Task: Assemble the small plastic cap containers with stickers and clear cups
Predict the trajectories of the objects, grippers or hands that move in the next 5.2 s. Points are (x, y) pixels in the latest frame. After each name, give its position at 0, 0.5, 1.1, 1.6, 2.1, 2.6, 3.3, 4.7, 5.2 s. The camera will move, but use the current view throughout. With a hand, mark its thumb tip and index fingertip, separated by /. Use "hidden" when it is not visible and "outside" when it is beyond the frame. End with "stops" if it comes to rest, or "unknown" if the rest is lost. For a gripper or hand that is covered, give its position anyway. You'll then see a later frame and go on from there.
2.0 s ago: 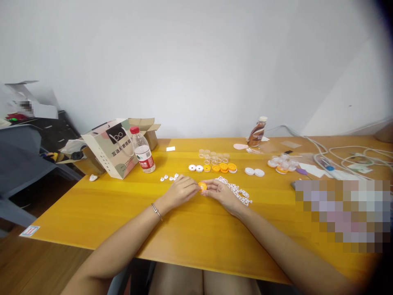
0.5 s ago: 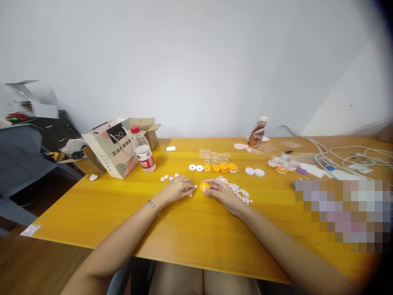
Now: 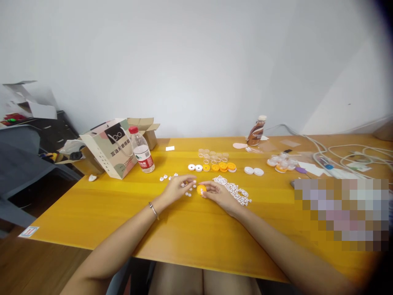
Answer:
small white gear: (194, 183) (198, 188) (198, 190) (199, 189) (201, 186) (204, 184) (202, 188) hidden hidden
white round cap: (248, 170) (248, 170) (248, 170) (248, 170) (248, 170) (248, 170) (251, 169) (201, 183) (202, 184)
left hand: (195, 184)/(196, 180) (199, 188)/(199, 189) (197, 186)/(194, 180) (196, 189)/(201, 189) (199, 173)/(203, 171) (224, 169)/(225, 167) (253, 173)/(257, 174) (202, 187)/(201, 180) (204, 191)/(204, 180)

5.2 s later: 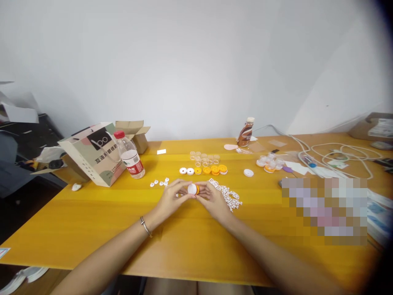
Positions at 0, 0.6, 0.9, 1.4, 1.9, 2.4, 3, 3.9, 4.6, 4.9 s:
left hand: (194, 197)/(194, 185) (193, 196)/(191, 189) (192, 198)/(192, 188) (193, 199)/(193, 189) (193, 198)/(194, 188) (192, 199)/(194, 191) (191, 195)/(192, 187) (194, 197)/(189, 192) stops

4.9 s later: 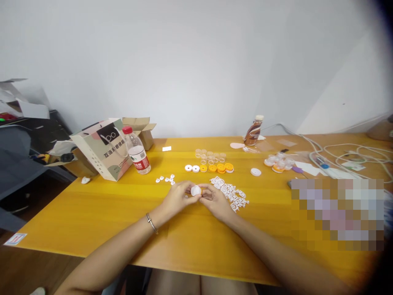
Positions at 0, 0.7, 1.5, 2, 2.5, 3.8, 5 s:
orange round plastic base: (197, 192) (203, 210) stops
white round cap: (196, 191) (203, 208) stops
white perforated plastic piece: hidden hidden (234, 183) (223, 177) (210, 183) (207, 190) (205, 186)
white perforated plastic piece: hidden hidden (218, 184) (214, 185) (199, 185) (204, 190) (202, 186)
left hand: (199, 196)/(198, 191) (203, 213)/(210, 205) (218, 190)/(220, 186) (215, 190)/(216, 184) (201, 189)/(203, 183) (206, 193)/(209, 186) (203, 190)/(207, 185)
right hand: (198, 198)/(197, 188) (230, 181)/(234, 184) (234, 186)/(234, 185) (223, 176)/(224, 175) (211, 183)/(214, 181) (208, 186)/(206, 186) (209, 188)/(208, 181)

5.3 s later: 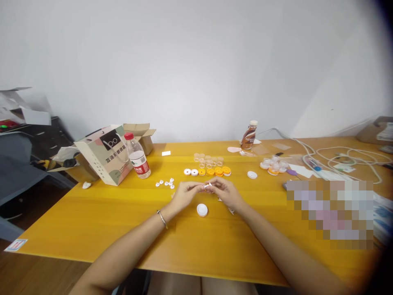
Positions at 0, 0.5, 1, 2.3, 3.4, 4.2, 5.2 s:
orange round plastic base: (202, 212) (202, 212) (202, 212) (202, 212) (202, 212) (202, 212) (204, 203)
white round cap: (202, 210) (202, 210) (202, 210) (202, 210) (202, 210) (202, 210) (204, 202)
white perforated plastic piece: (208, 186) (218, 173) (216, 175) (204, 189) (203, 188) (202, 189) (202, 195)
white perforated plastic piece: (207, 187) (217, 174) (215, 176) (202, 190) (202, 189) (201, 189) (201, 195)
white perforated plastic piece: hidden hidden (214, 185) (199, 190) (202, 188) (201, 189) (201, 194)
left hand: (202, 187)/(207, 186) (194, 193)/(197, 195) (215, 190)/(214, 191) (199, 192)/(201, 188) (202, 190)/(201, 188) (203, 191)/(202, 188) (203, 196)/(206, 194)
right hand: (208, 187)/(208, 185) (221, 173)/(222, 174) (219, 174)/(220, 175) (206, 189)/(203, 188) (205, 190)/(205, 187) (204, 189)/(205, 189) (204, 207)/(205, 201)

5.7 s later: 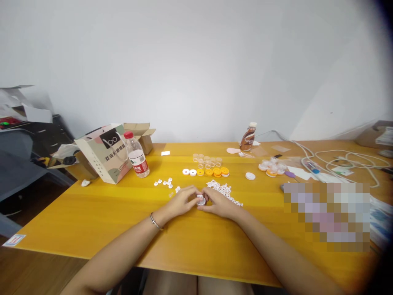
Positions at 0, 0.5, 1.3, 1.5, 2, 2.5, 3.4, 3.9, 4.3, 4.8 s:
orange round plastic base: (201, 202) (202, 201) (201, 201) (201, 201) (201, 201) (201, 200) (200, 192) stops
white round cap: (201, 201) (201, 200) (201, 199) (201, 199) (200, 199) (200, 199) (199, 191) stops
clear plastic cup: hidden hidden (200, 160) (198, 161) (199, 189) (199, 195) (195, 188) stops
left hand: (202, 199)/(204, 198) (202, 198)/(203, 196) (204, 163)/(201, 160) (203, 164)/(200, 162) (199, 191)/(199, 186) (201, 197)/(201, 191) (193, 191)/(195, 182) (194, 194)/(197, 185) (194, 192)/(195, 189) (193, 191)/(195, 190)
right hand: (201, 206)/(203, 201) (200, 204)/(202, 200) (202, 205)/(202, 199) (202, 205)/(202, 199) (201, 205)/(202, 200) (200, 203)/(201, 200) (199, 194)/(194, 189) (199, 195)/(196, 192) (200, 197)/(198, 192) (201, 195)/(198, 189)

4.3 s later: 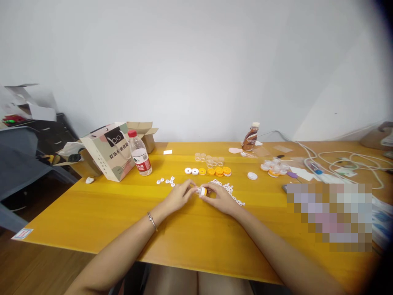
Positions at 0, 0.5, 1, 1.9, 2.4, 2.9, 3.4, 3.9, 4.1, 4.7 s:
left hand: (197, 190)/(197, 188) (196, 189)/(197, 189) (198, 190)/(196, 189) (199, 194)/(201, 187) (199, 197)/(202, 189) (166, 165)/(169, 164) (160, 181)/(158, 180) (197, 195)/(195, 195) (202, 202)/(199, 201) (201, 196)/(197, 193)

